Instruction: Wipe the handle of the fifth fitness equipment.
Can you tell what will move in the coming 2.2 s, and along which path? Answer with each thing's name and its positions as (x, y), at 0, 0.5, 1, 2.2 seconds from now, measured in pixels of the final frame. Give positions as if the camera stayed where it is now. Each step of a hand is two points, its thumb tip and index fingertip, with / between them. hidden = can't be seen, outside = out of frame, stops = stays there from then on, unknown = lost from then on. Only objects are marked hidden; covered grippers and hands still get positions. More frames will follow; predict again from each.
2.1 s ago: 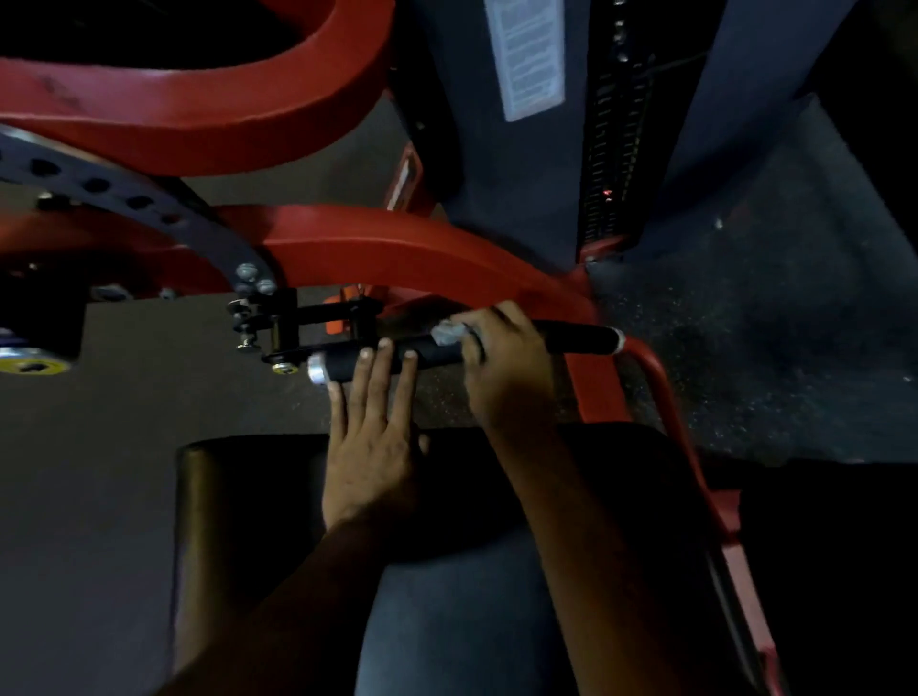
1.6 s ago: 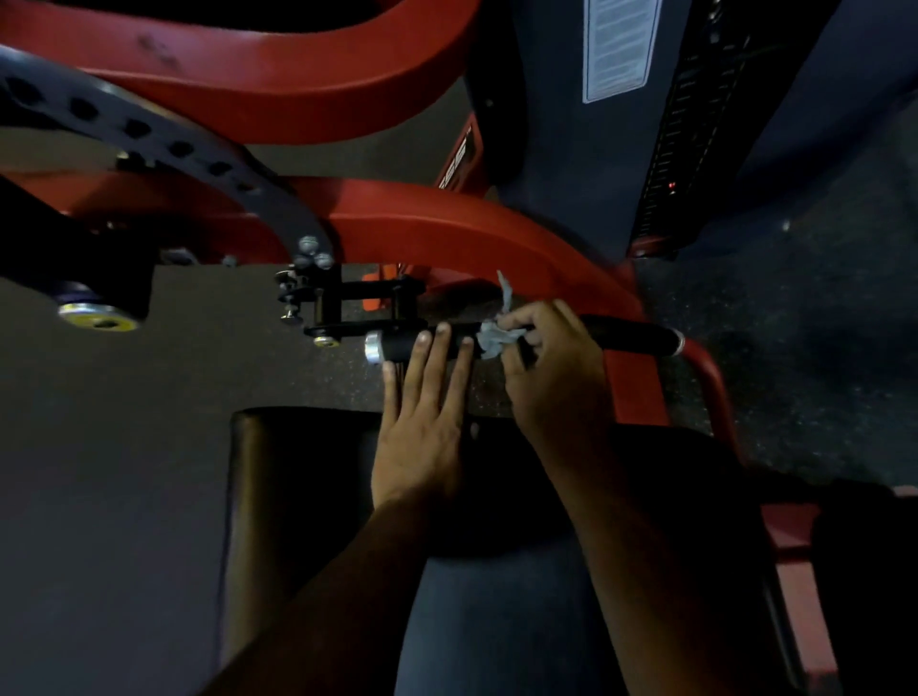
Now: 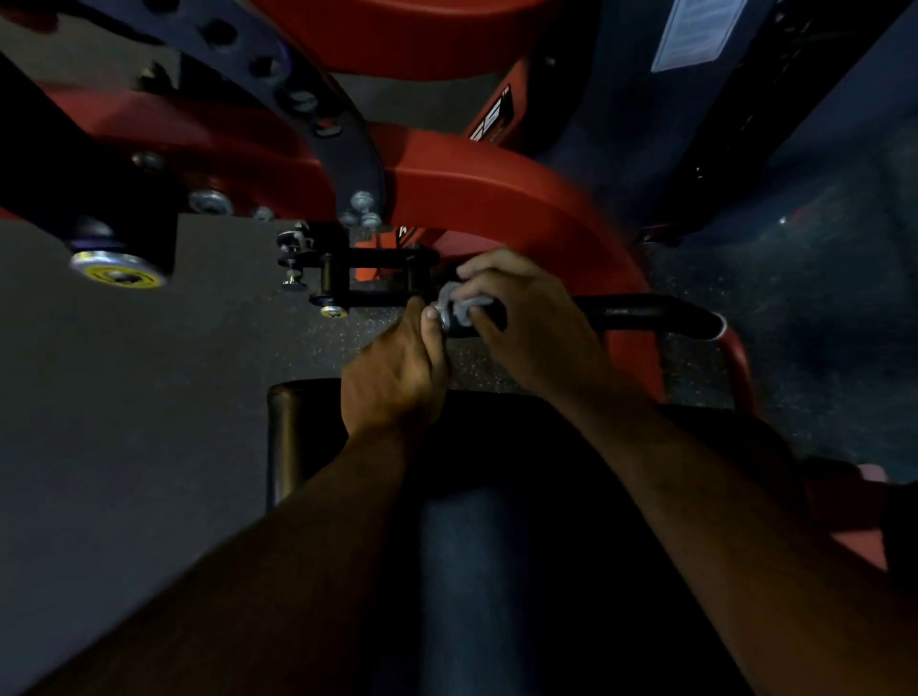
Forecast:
small crumpled grey wipe: (459, 301) (473, 302) (522, 306) (494, 308)
right hand: (474, 306)/(461, 298) (486, 311)/(475, 299) (536, 315)/(532, 308) (505, 322)/(494, 312)

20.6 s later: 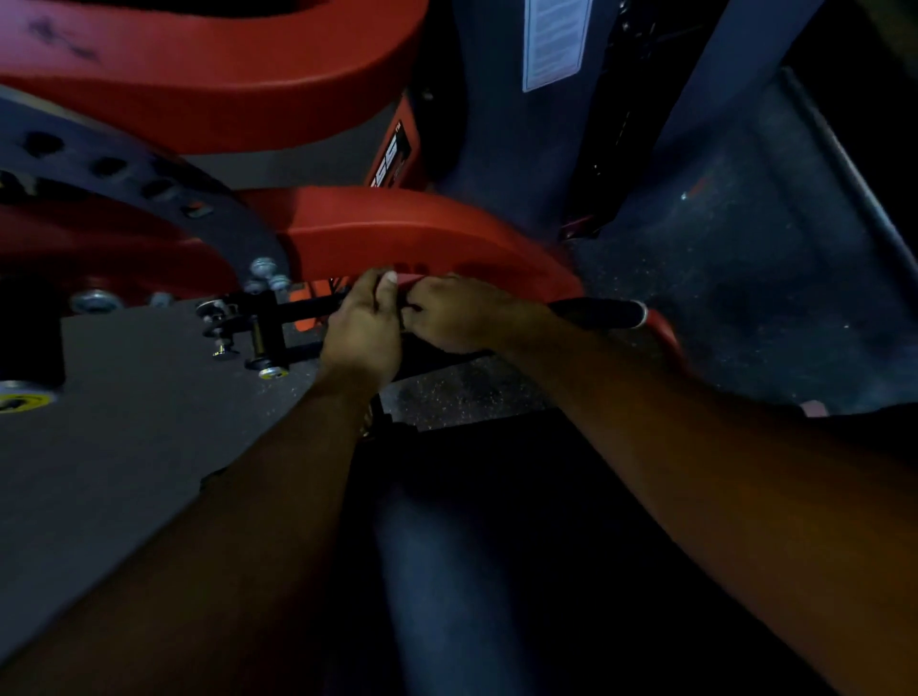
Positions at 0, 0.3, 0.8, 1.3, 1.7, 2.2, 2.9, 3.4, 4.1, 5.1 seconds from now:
small crumpled grey wipe: hidden (510, 295) (572, 290) (412, 336) (595, 326) (590, 377) (573, 540) hidden outside outside
left hand: (387, 271)/(394, 272) (376, 275)/(378, 296) (367, 277)/(378, 301) (376, 280)/(387, 302) (368, 280)/(386, 297) (372, 274)/(386, 292) (456, 555)/(504, 540) unknown
right hand: (405, 316)/(417, 336) (527, 298)/(535, 320) (590, 301)/(584, 294) (405, 324)/(405, 333) (590, 328)/(595, 333) (440, 371)/(440, 362) (578, 528)/(578, 553) unknown

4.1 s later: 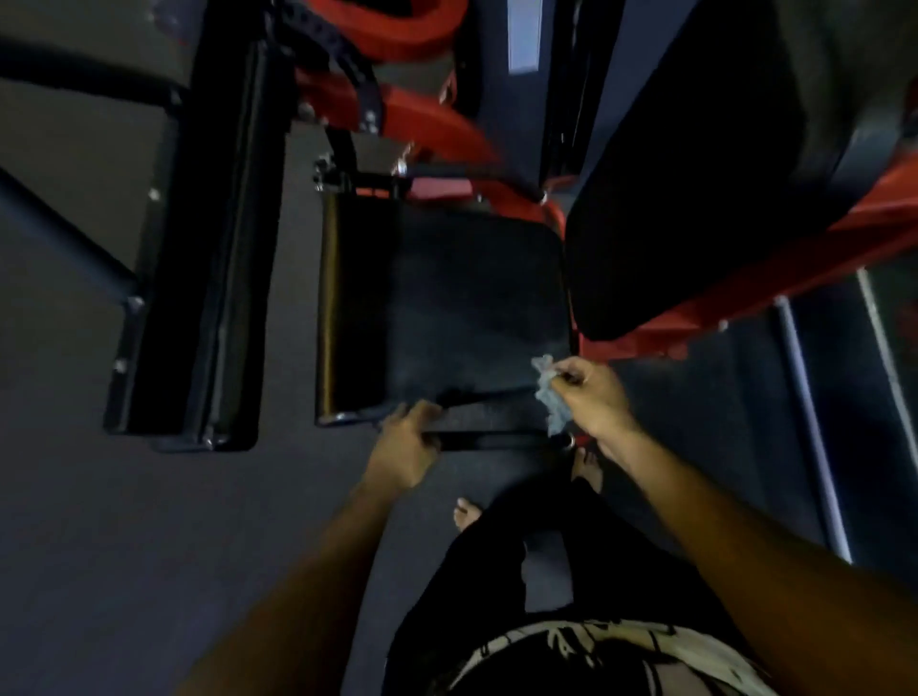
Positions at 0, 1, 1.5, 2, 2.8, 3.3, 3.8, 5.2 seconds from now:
small crumpled grey wipe: (551, 393) (559, 433) (537, 424) (544, 425) (555, 426) (540, 436) (555, 449) (557, 447)
left hand: (431, 441)/(434, 418) (475, 463)/(464, 444) (478, 454)/(464, 446) stops
right hand: (550, 381)/(544, 379) (560, 430)/(544, 434) (538, 430)/(534, 435) (535, 419)/(529, 420) (564, 424)/(557, 413) (540, 436)/(533, 427) (564, 448)/(564, 440) (561, 438)/(554, 438)

